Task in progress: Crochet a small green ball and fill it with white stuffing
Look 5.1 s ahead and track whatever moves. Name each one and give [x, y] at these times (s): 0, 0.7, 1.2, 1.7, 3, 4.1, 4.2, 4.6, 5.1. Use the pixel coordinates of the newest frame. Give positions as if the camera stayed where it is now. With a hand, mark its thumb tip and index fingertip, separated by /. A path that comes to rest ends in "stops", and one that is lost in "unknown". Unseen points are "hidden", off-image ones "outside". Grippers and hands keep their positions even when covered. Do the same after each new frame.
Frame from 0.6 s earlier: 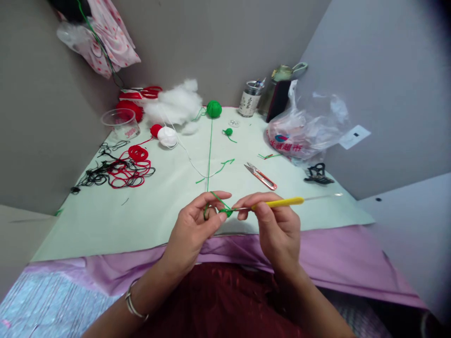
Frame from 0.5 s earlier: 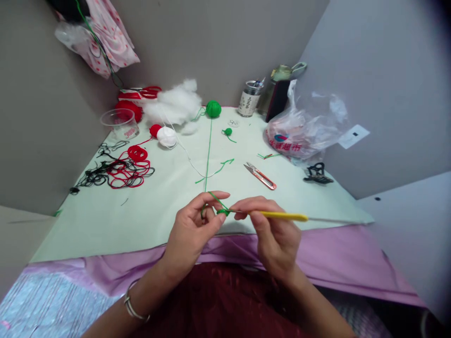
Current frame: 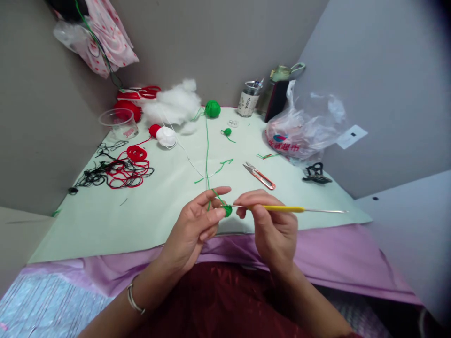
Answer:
yellow-handled crochet hook: [280, 208] [274, 208] [271, 236] [280, 227] [281, 207] [283, 206] [283, 206] [279, 204] [268, 206]
small green crochet piece: [226, 210] [231, 210] [222, 210] [223, 209] [224, 212] [226, 215] [227, 215] [229, 218] [234, 220]
left hand: [229, 207]/[229, 189] [234, 209]/[233, 193] [229, 210]/[225, 193] [229, 211]/[224, 192] [228, 210]/[229, 189] [232, 212]/[232, 194] [232, 213]/[232, 194] [233, 217]/[231, 190] [237, 219]/[226, 183]
right hand: [254, 206]/[243, 206] [248, 203]/[238, 202] [241, 223]/[229, 217] [247, 218]/[236, 218] [257, 204]/[246, 205] [260, 206]/[249, 207] [260, 206]/[249, 207] [259, 205]/[249, 210] [251, 206]/[241, 211]

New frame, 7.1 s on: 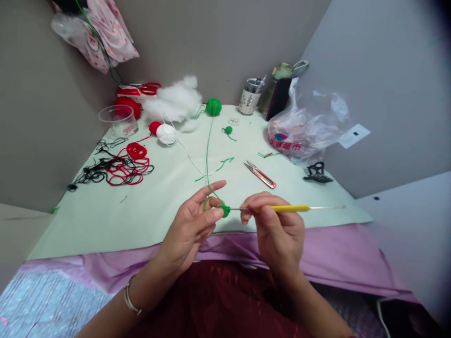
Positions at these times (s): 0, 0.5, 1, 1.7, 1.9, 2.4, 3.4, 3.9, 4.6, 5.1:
yellow-handled crochet hook: [285, 208] [288, 210] [275, 197] [280, 206] [272, 221] [273, 206] [248, 256] [270, 213] [275, 198] [260, 248]
left hand: [229, 209]/[225, 183] [228, 203]/[231, 189] [230, 208]/[228, 187] [231, 208]/[228, 182] [235, 208]/[228, 184] [234, 210]/[232, 188] [228, 207]/[224, 187] [235, 210]/[232, 187] [233, 207]/[233, 190] [233, 208]/[229, 186]
right hand: [260, 206]/[247, 208] [257, 205]/[248, 202] [257, 198]/[246, 202] [255, 204]/[243, 206] [241, 214]/[230, 208] [248, 203]/[237, 203] [230, 226]/[215, 218] [242, 209]/[233, 206] [252, 197]/[242, 200] [238, 224]/[226, 216]

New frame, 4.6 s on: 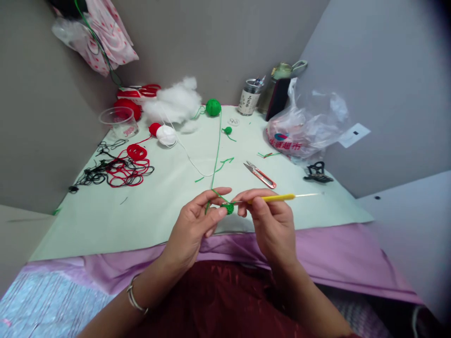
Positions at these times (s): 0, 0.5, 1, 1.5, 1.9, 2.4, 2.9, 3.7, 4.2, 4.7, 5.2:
yellow-handled crochet hook: [273, 198] [259, 248] [273, 216] [270, 211] [272, 198] [273, 199] [267, 247] [280, 219] [269, 195] [281, 215] [282, 218]
left hand: [232, 207]/[232, 190] [231, 208]/[227, 186] [237, 211]/[233, 191] [232, 209]/[230, 190] [226, 210]/[234, 194] [233, 212]/[232, 195] [233, 213]/[227, 190] [228, 206]/[233, 193] [233, 208]/[233, 193] [226, 210]/[229, 196] [224, 202]/[224, 188]
right hand: [251, 197]/[241, 200] [237, 225]/[225, 217] [241, 211]/[231, 206] [245, 206]/[234, 206] [260, 197]/[250, 203] [258, 199]/[247, 205] [238, 226]/[225, 220] [248, 210]/[239, 205] [256, 194]/[247, 200] [252, 210]/[239, 211] [252, 210]/[240, 206]

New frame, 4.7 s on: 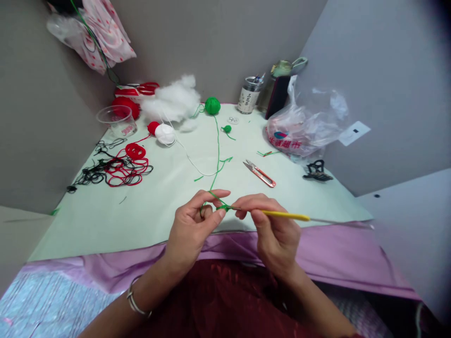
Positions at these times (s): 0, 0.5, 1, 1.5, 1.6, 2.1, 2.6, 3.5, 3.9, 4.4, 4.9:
yellow-handled crochet hook: [281, 214] [282, 217] [253, 238] [271, 196] [272, 195] [266, 228] [268, 205] [284, 219] [281, 212] [287, 204] [282, 208]
left hand: [226, 209]/[228, 195] [223, 202]/[223, 187] [230, 203]/[231, 187] [232, 208]/[230, 191] [232, 209]/[230, 191] [229, 211]/[227, 195] [233, 209]/[232, 190] [230, 203]/[226, 189] [236, 206]/[230, 184] [226, 202]/[221, 201] [229, 203]/[225, 203]
right hand: [252, 209]/[238, 210] [252, 209]/[240, 205] [233, 216]/[223, 208] [254, 195]/[243, 197] [257, 195]/[245, 199] [238, 218]/[225, 214] [245, 201]/[234, 202] [255, 207]/[243, 204] [254, 202]/[245, 198] [266, 199]/[251, 197] [260, 203]/[245, 203]

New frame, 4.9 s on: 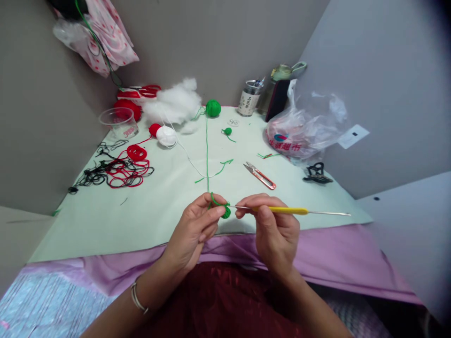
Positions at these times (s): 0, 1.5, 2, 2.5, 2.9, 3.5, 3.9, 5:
yellow-handled crochet hook: [283, 210] [294, 217] [286, 214] [269, 213] [274, 197] [283, 218] [285, 219] [272, 215]
small green crochet piece: [225, 212] [227, 215] [230, 217] [233, 219] [231, 212] [225, 212] [225, 210] [228, 210]
left hand: [230, 205]/[225, 205] [230, 207]/[229, 204] [233, 210]/[232, 208] [238, 213]/[227, 183] [232, 210]/[227, 185] [230, 212]/[223, 188] [231, 207]/[229, 187] [234, 211]/[230, 190]
right hand: [260, 206]/[246, 205] [267, 211]/[254, 212] [262, 209]/[248, 210] [243, 213]/[236, 210] [257, 197]/[249, 201] [251, 215]/[240, 213] [251, 212]/[242, 209] [242, 210]/[234, 207]

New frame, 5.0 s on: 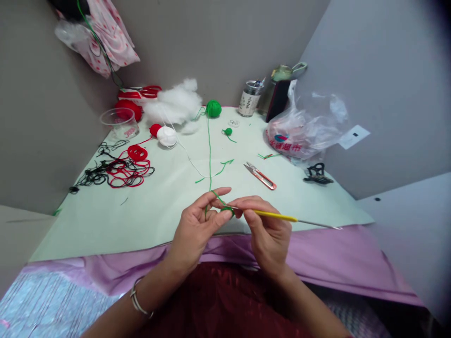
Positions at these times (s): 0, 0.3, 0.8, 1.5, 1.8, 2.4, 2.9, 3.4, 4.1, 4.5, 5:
yellow-handled crochet hook: [272, 215] [279, 216] [270, 209] [272, 197] [275, 197] [288, 202] [283, 205] [273, 207] [269, 201] [268, 212] [268, 205]
left hand: [234, 211]/[230, 191] [230, 205]/[229, 189] [230, 205]/[226, 184] [233, 210]/[226, 184] [231, 208]/[228, 185] [234, 208]/[230, 204] [235, 208]/[226, 208] [234, 214]/[224, 183] [233, 212]/[229, 185] [236, 210]/[231, 187] [236, 213]/[231, 188]
right hand: [241, 210]/[234, 207] [247, 209]/[237, 204] [246, 205]/[238, 205] [253, 197]/[246, 199] [256, 197]/[246, 202] [262, 196]/[253, 197] [258, 202]/[248, 204] [251, 205]/[241, 210] [251, 199]/[243, 204] [242, 210]/[235, 209] [247, 204]/[240, 207]

